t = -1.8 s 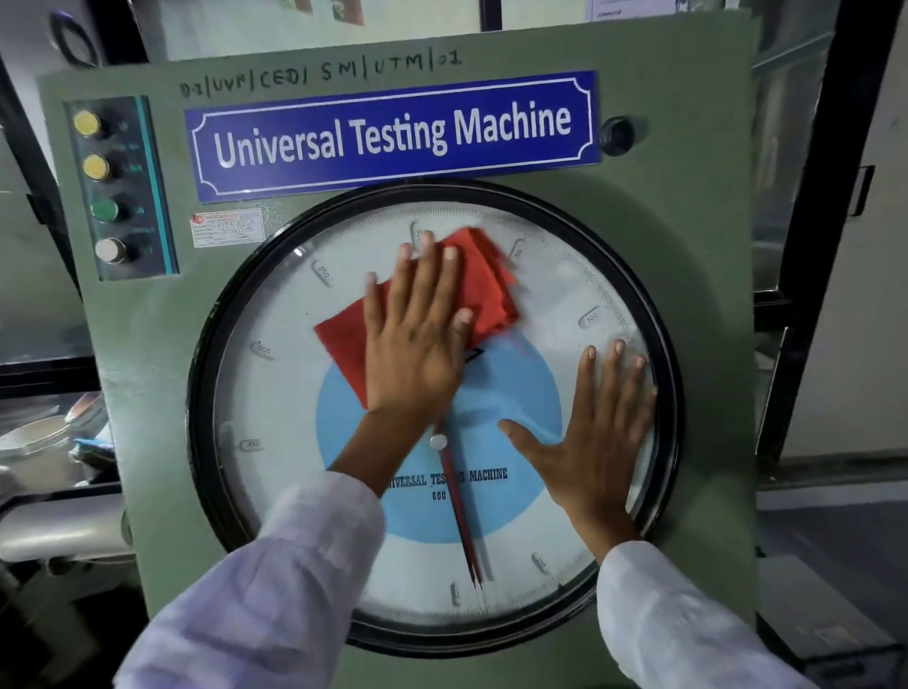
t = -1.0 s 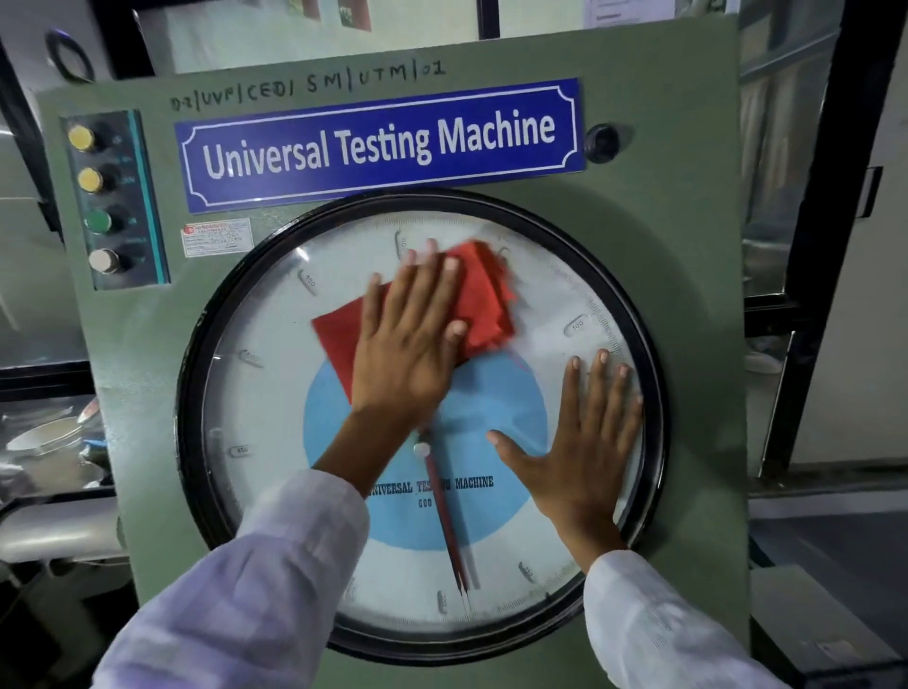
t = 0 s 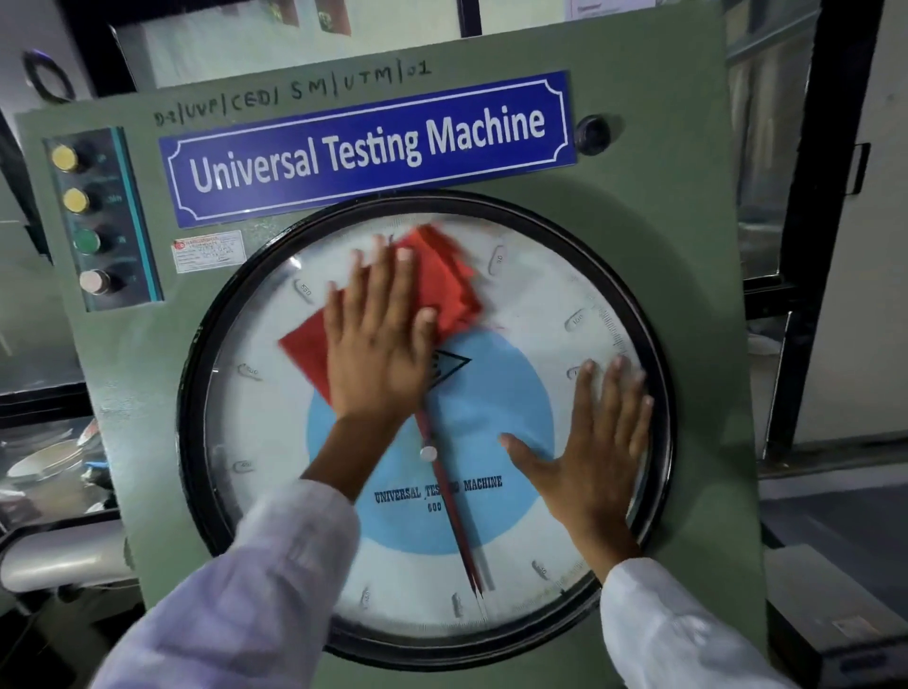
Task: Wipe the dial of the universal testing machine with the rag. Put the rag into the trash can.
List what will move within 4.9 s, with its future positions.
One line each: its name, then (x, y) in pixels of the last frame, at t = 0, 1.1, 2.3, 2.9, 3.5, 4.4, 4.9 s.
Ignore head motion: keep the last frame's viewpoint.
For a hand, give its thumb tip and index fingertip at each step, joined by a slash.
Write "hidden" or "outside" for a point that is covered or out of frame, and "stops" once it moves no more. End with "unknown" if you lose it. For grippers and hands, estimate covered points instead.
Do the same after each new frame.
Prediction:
red rag: (386, 313) (244, 278) (294, 248) (233, 298) outside hidden hidden
left hand: (402, 308)/(369, 255) (264, 273)/(230, 231) (359, 278)/(292, 185) (189, 298)/(183, 241) outside unknown
right hand: (507, 425)/(597, 362) (470, 389)/(539, 315) (475, 396)/(542, 319) (446, 387)/(531, 318) outside unknown

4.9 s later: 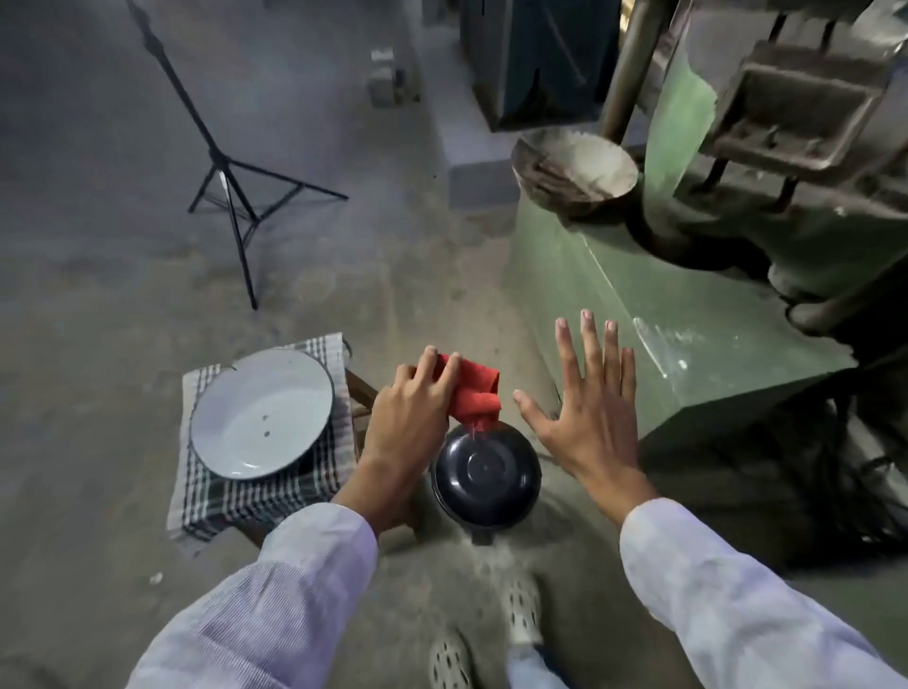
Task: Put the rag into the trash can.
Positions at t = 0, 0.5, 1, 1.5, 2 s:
red rag: (467, 392) (482, 457) (492, 483) (497, 439) (497, 439)
left hand: (426, 406)/(449, 356) (459, 463)/(469, 435) (468, 508)/(476, 483) (499, 459)/(493, 425) (500, 438)/(483, 397)
right hand: (521, 391)/(567, 318) (521, 457)/(546, 415) (533, 444)/(556, 410) (533, 442)/(559, 410) (522, 440)/(559, 403)

